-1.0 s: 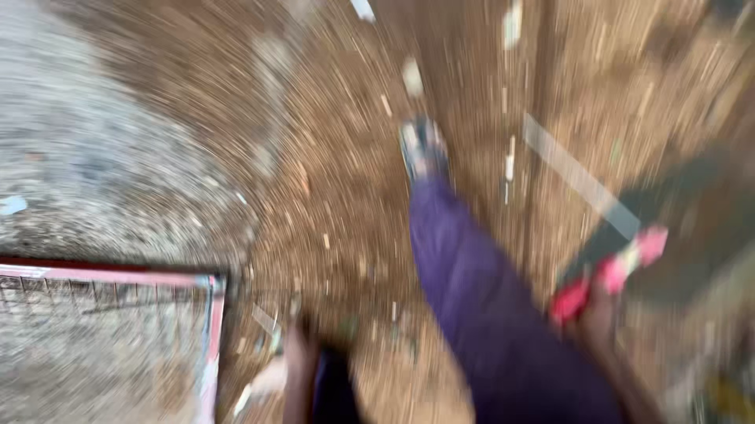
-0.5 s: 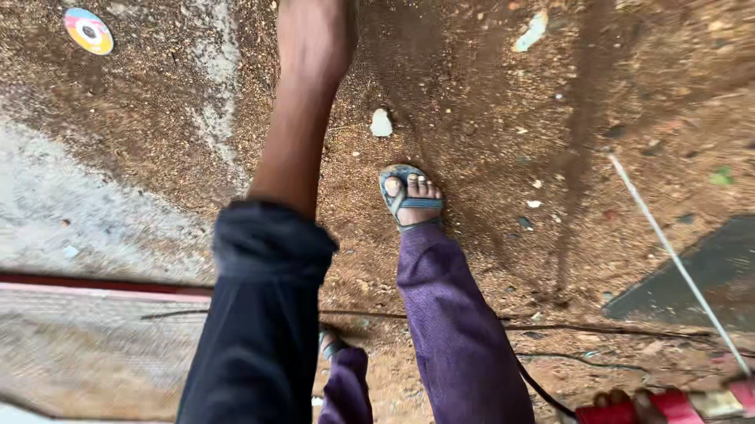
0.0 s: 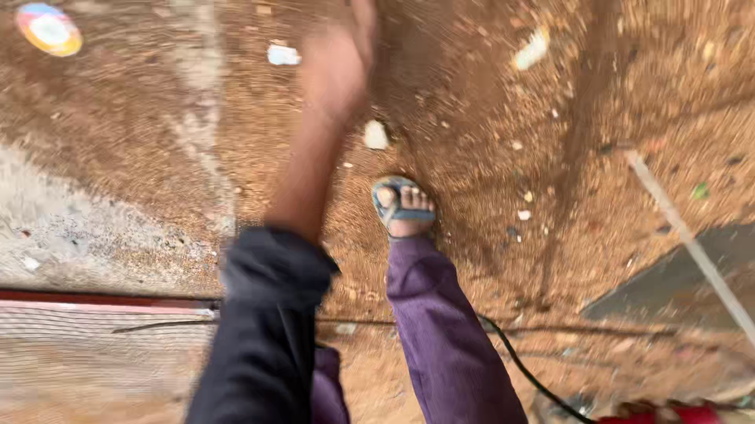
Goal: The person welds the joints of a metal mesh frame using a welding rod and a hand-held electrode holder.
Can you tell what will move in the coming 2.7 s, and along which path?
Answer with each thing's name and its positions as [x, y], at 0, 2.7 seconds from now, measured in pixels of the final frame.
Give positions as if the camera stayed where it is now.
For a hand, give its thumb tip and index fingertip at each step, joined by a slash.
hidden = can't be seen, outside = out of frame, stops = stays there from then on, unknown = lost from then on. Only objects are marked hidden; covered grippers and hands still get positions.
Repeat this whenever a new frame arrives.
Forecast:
red electrode holder with welding rod: [672, 416] [460, 183]
right hand: [604, 309]/[630, 293] [433, 221]/[467, 169]

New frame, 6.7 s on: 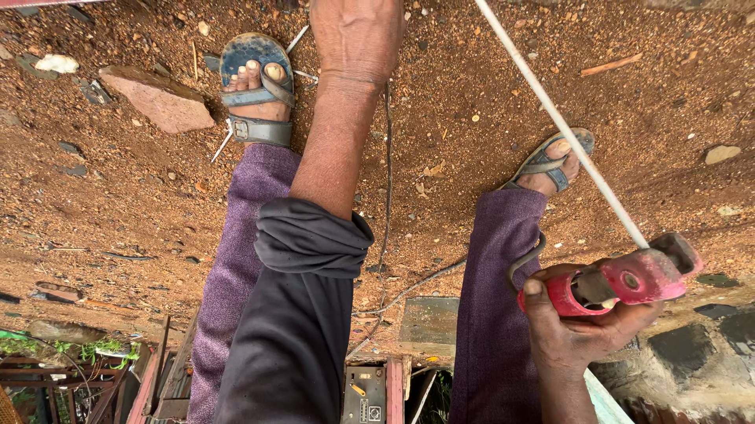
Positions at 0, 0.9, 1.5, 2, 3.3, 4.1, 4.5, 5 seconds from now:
red electrode holder with welding rod: [613, 283] [612, 288] [593, 269] [581, 262] [575, 270] [586, 272] [577, 263] [578, 265]
left hand: outside/[380, 0] outside [529, 290]/[511, 231] [557, 320]/[540, 236] [565, 339]/[563, 258] [563, 339]/[554, 257] [563, 339]/[551, 254] [559, 339]/[548, 253]
right hand: [535, 278]/[635, 271] [533, 283]/[619, 258] [521, 277]/[614, 266] [529, 277]/[602, 261] [518, 283]/[605, 262] [530, 282]/[606, 266] [522, 280]/[606, 258] [520, 279]/[606, 259]

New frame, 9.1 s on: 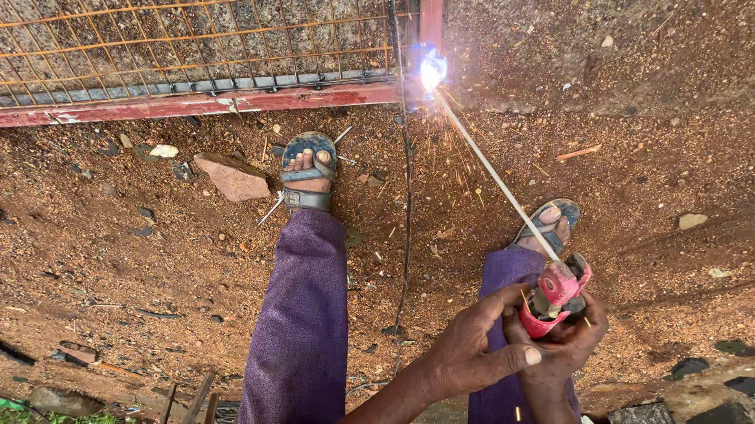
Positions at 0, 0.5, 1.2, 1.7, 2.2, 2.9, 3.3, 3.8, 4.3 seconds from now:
red electrode holder with welding rod: [554, 294] [564, 298] [558, 293] [560, 295] [556, 292] [576, 303] [550, 292] stops
right hand: [513, 311]/[580, 291] [514, 316]/[589, 295] [514, 311]/[585, 292] [515, 309]/[584, 293] [514, 311]/[581, 290] [519, 312]/[596, 300] [510, 310]/[574, 288] stops

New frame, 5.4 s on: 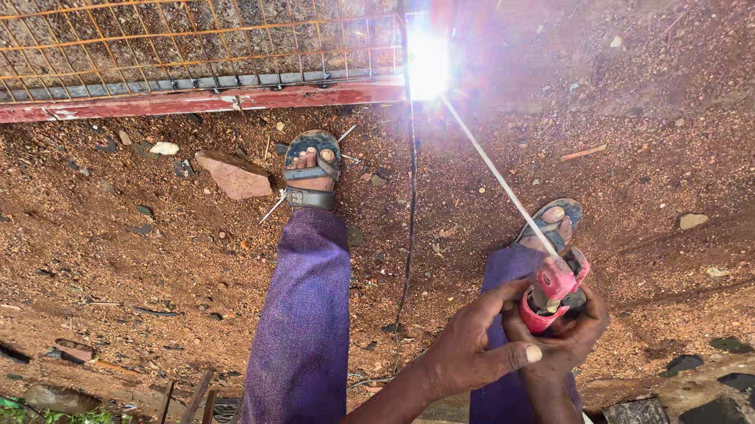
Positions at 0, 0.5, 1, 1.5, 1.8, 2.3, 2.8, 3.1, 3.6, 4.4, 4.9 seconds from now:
red electrode holder with welding rod: [553, 289] [556, 283] [565, 274] [553, 280] [554, 280] [556, 288] [567, 274] [562, 272] [551, 278] stops
left hand: [538, 355]/[530, 284] [537, 348]/[527, 274] [536, 347]/[522, 270] [533, 347]/[523, 274] [533, 345]/[522, 274] [539, 349]/[525, 277] [534, 347]/[519, 272] [532, 346]/[518, 272] [535, 344]/[525, 274] [533, 343]/[526, 274] [534, 343]/[519, 274]
right hand: [511, 307]/[580, 287] [513, 302]/[577, 276] [517, 293]/[584, 280] [512, 299]/[576, 282] [509, 298]/[577, 278] [513, 301]/[581, 281] [519, 291]/[589, 281] [517, 294]/[585, 279] [510, 297]/[579, 275] stops

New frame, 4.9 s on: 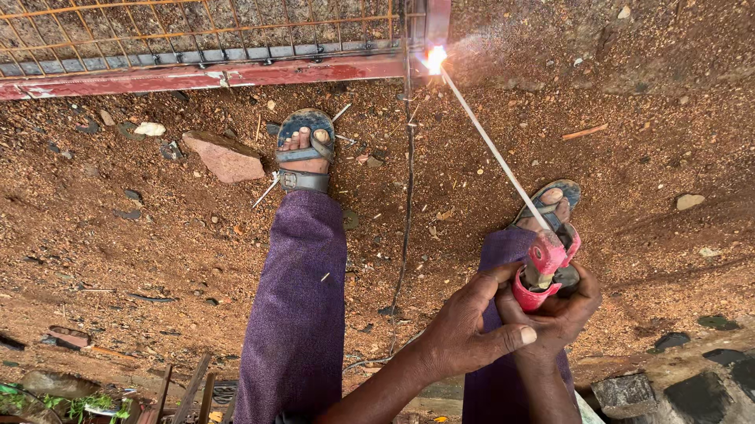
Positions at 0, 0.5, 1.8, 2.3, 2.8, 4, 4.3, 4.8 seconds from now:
red electrode holder with welding rod: [546, 266] [548, 266] [544, 262] [543, 264] [543, 264] [559, 251] [553, 258] [576, 257]
right hand: [509, 287]/[574, 264] [508, 288]/[577, 266] [506, 288]/[570, 264] [503, 282]/[570, 264] [502, 281]/[565, 263] [507, 272]/[576, 259] [505, 272]/[571, 261] [515, 280]/[585, 268]

